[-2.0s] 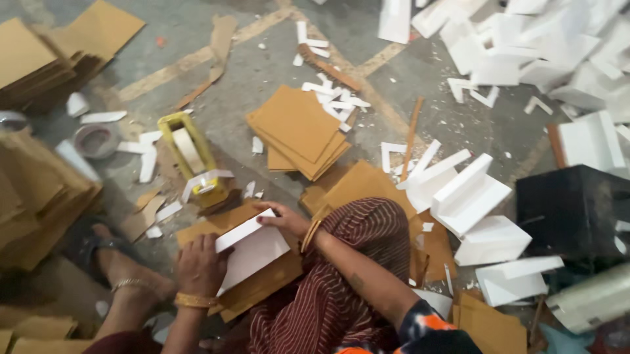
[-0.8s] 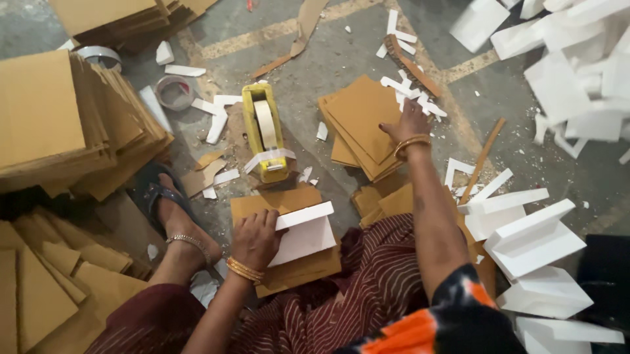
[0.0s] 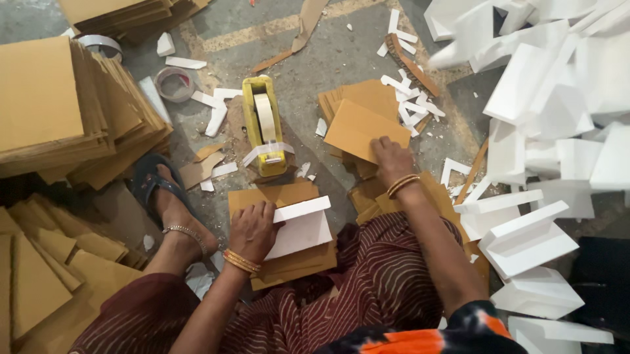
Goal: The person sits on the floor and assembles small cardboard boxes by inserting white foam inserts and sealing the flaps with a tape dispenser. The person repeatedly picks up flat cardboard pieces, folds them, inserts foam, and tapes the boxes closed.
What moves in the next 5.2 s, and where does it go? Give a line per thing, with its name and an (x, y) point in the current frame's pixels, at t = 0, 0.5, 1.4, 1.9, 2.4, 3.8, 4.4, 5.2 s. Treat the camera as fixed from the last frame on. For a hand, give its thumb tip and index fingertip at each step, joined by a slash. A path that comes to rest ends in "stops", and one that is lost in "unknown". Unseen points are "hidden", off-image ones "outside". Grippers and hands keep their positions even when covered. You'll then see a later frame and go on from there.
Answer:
white L-shaped foam insert: (299, 222) (301, 220) (303, 203) (299, 211) (275, 208) (280, 201) (280, 202) (284, 207)
small brown cardboard sheet: (364, 132) (347, 138) (288, 251) (291, 257) (269, 255) (271, 249) (269, 245) (263, 263)
left hand: (282, 224)/(271, 210) (288, 217)/(276, 206) (300, 219)/(284, 202) (282, 223)/(279, 213) (270, 219)/(265, 206) (269, 214)/(268, 206) (269, 212)/(268, 201) (275, 214)/(277, 199)
right hand: (382, 160)/(374, 143) (375, 158)/(371, 138) (314, 243)/(300, 222) (331, 213)/(328, 180) (312, 214)/(292, 193) (314, 205)/(315, 188) (286, 179)/(285, 179) (309, 219)/(305, 196)

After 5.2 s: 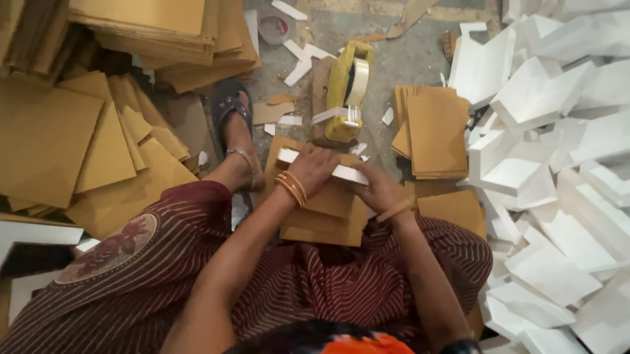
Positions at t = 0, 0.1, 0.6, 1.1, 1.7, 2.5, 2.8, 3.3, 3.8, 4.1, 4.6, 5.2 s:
white L-shaped foam insert: (335, 169) (345, 171) (353, 171) (371, 165) (371, 166) (355, 180) (359, 178) (376, 146) (331, 153) (329, 157) stops
small brown cardboard sheet: (325, 199) (333, 198) (345, 196) (355, 193) (350, 195) (351, 205) (354, 205) (374, 180) (326, 183) (323, 186) stops
left hand: (325, 172)/(332, 159) (318, 168)/(325, 158) (317, 168)/(324, 156) (331, 163)/(335, 149) (333, 174)/(332, 155) (330, 177)/(323, 165) (323, 176)/(326, 161) (362, 169)/(345, 137) (317, 158)/(321, 144) stops
right hand: (353, 188)/(356, 167) (368, 191)/(372, 175) (363, 118)/(359, 119) (338, 180)/(334, 177) (347, 180)/(351, 182) (345, 162)/(345, 163) (364, 161)/(369, 159) (397, 178)/(407, 155) (356, 210)/(360, 203) (377, 139)/(373, 137) (353, 172)/(350, 171) (357, 175)/(362, 163)

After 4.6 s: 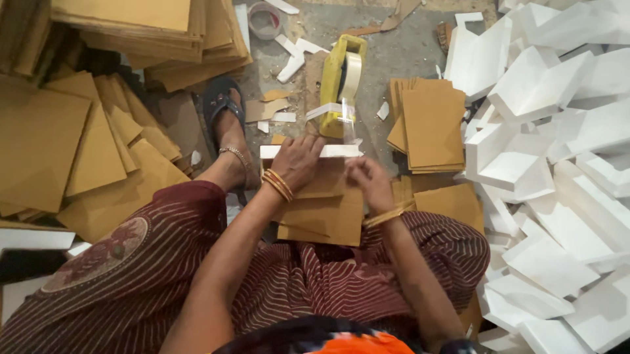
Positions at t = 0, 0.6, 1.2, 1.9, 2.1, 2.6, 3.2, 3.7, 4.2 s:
white L-shaped foam insert: (323, 151) (323, 150) (329, 157) (341, 168) (349, 164) (343, 160) (369, 160) (370, 160) (357, 167)
small brown cardboard sheet: (319, 180) (317, 181) (321, 185) (326, 196) (336, 189) (335, 187) (368, 187) (352, 188) (351, 194)
left hand: (315, 155)/(321, 141) (313, 156)/(322, 142) (311, 167)/(325, 149) (322, 174)/(337, 156) (308, 158)/(318, 144) (311, 160)/(322, 143) (330, 166)/(336, 148) (331, 167)/(329, 148) (326, 167)/(326, 153)
right hand: (351, 168)/(348, 167) (357, 170)/(361, 159) (351, 146)/(346, 145) (358, 185)/(362, 164) (385, 185)/(375, 160) (354, 120)/(351, 121) (336, 176)/(333, 173) (354, 163)/(357, 163) (341, 152)/(340, 150)

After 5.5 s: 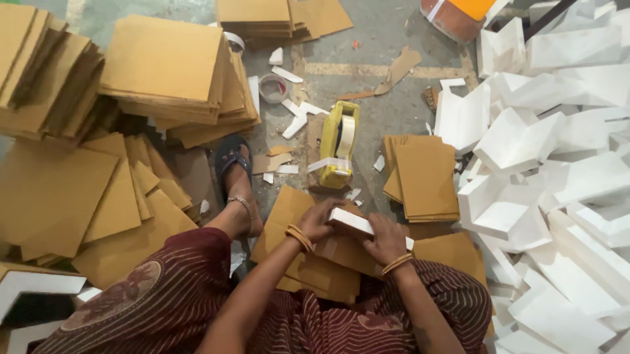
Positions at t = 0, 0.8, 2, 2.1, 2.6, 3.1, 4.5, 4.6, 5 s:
white L-shaped foam insert: (360, 224) (394, 145) hidden hidden hidden hidden hidden hidden hidden
small brown cardboard sheet: (348, 250) (411, 173) hidden hidden hidden hidden hidden hidden hidden
white L-shaped foam insert: hidden hidden (488, 177) (488, 177) (484, 183) (507, 177) (323, 254) (322, 246) (332, 235)
large creased brown cardboard sheet: (300, 246) (300, 246) (308, 249) (310, 248) (318, 253) (315, 251) (324, 234) (343, 231) hidden
left hand: (341, 229)/(342, 202) (308, 210)/(309, 195) (305, 225)/(298, 180) (303, 227)/(299, 181) (309, 213)/(308, 188) (302, 202)/(304, 176) (325, 208)/(316, 207) (329, 223)/(313, 215) (324, 223)/(328, 210)
right hand: (366, 240)/(369, 220) (413, 187)/(414, 198) (404, 200)/(421, 186) (414, 193)/(430, 187) (441, 188)/(473, 182) (491, 208)/(514, 200) (339, 279)/(323, 249) (331, 278)/(322, 243) (346, 246)/(356, 232)

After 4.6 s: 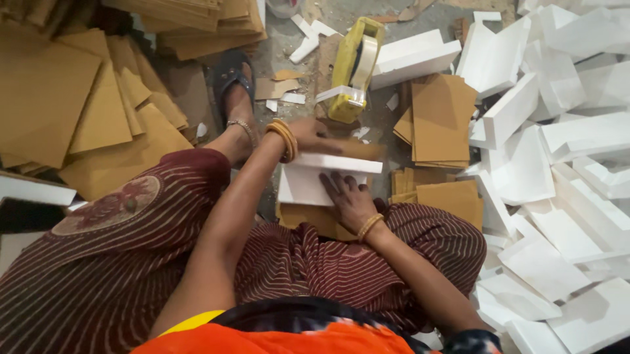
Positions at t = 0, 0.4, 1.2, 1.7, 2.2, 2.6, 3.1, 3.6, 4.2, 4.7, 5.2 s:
white L-shaped foam insert: (323, 177) (334, 166) (347, 165) (353, 162) (354, 162) (353, 163) (354, 163) (352, 164) (343, 163) (352, 153) (356, 145)
small brown cardboard sheet: (440, 121) (440, 121) (440, 121) (454, 106) (458, 108) (476, 103) (448, 117) (445, 118) (388, 165) (344, 171) (352, 164)
left hand: (332, 153)/(315, 145) (327, 153)/(332, 139) (343, 156)/(345, 136) (347, 157)/(343, 139) (345, 156)/(343, 139) (346, 158)/(343, 138) (347, 157)/(343, 140) (347, 158)/(346, 138) (340, 156)/(342, 141) (348, 156)/(344, 141) (330, 151)/(335, 141)
right hand: (330, 209)/(324, 173) (348, 178)/(359, 166) (363, 165)/(376, 152) (443, 130)/(473, 121) (426, 132)/(461, 111) (517, 115)/(518, 106) (442, 137)/(473, 110) (451, 133)/(475, 114) (413, 189)/(404, 170) (359, 171)/(355, 162) (366, 153)/(396, 122)

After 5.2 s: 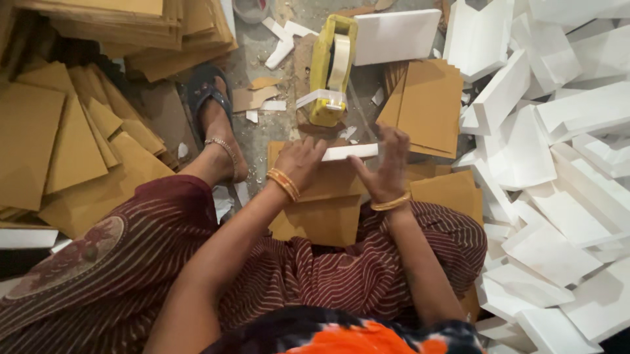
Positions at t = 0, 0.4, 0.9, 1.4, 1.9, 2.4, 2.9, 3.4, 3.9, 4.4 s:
white L-shaped foam insert: (340, 152) (338, 152) (325, 147) (317, 140) (322, 143) (314, 140) (313, 139) (312, 139) stops
small brown cardboard sheet: (330, 181) (330, 181) (318, 177) (307, 170) (320, 172) (313, 167) (314, 167) (310, 171) stops
left hand: (314, 160)/(318, 150) (312, 159)/(317, 148) (292, 163)/(287, 140) (280, 156)/(273, 132) (306, 146)/(310, 136) (305, 144)/(307, 135) (303, 143)/(304, 135) (302, 142)/(304, 124) (305, 146)/(306, 127) (303, 145)/(307, 129)
right hand: (348, 162)/(375, 128) (348, 158)/(362, 144) (345, 160)/(359, 145) (341, 160)/(357, 142) (336, 161)/(354, 143) (328, 155)/(338, 134) (346, 95)/(342, 98) (341, 161)/(338, 163) (345, 161)/(352, 155) (347, 123)/(341, 135)

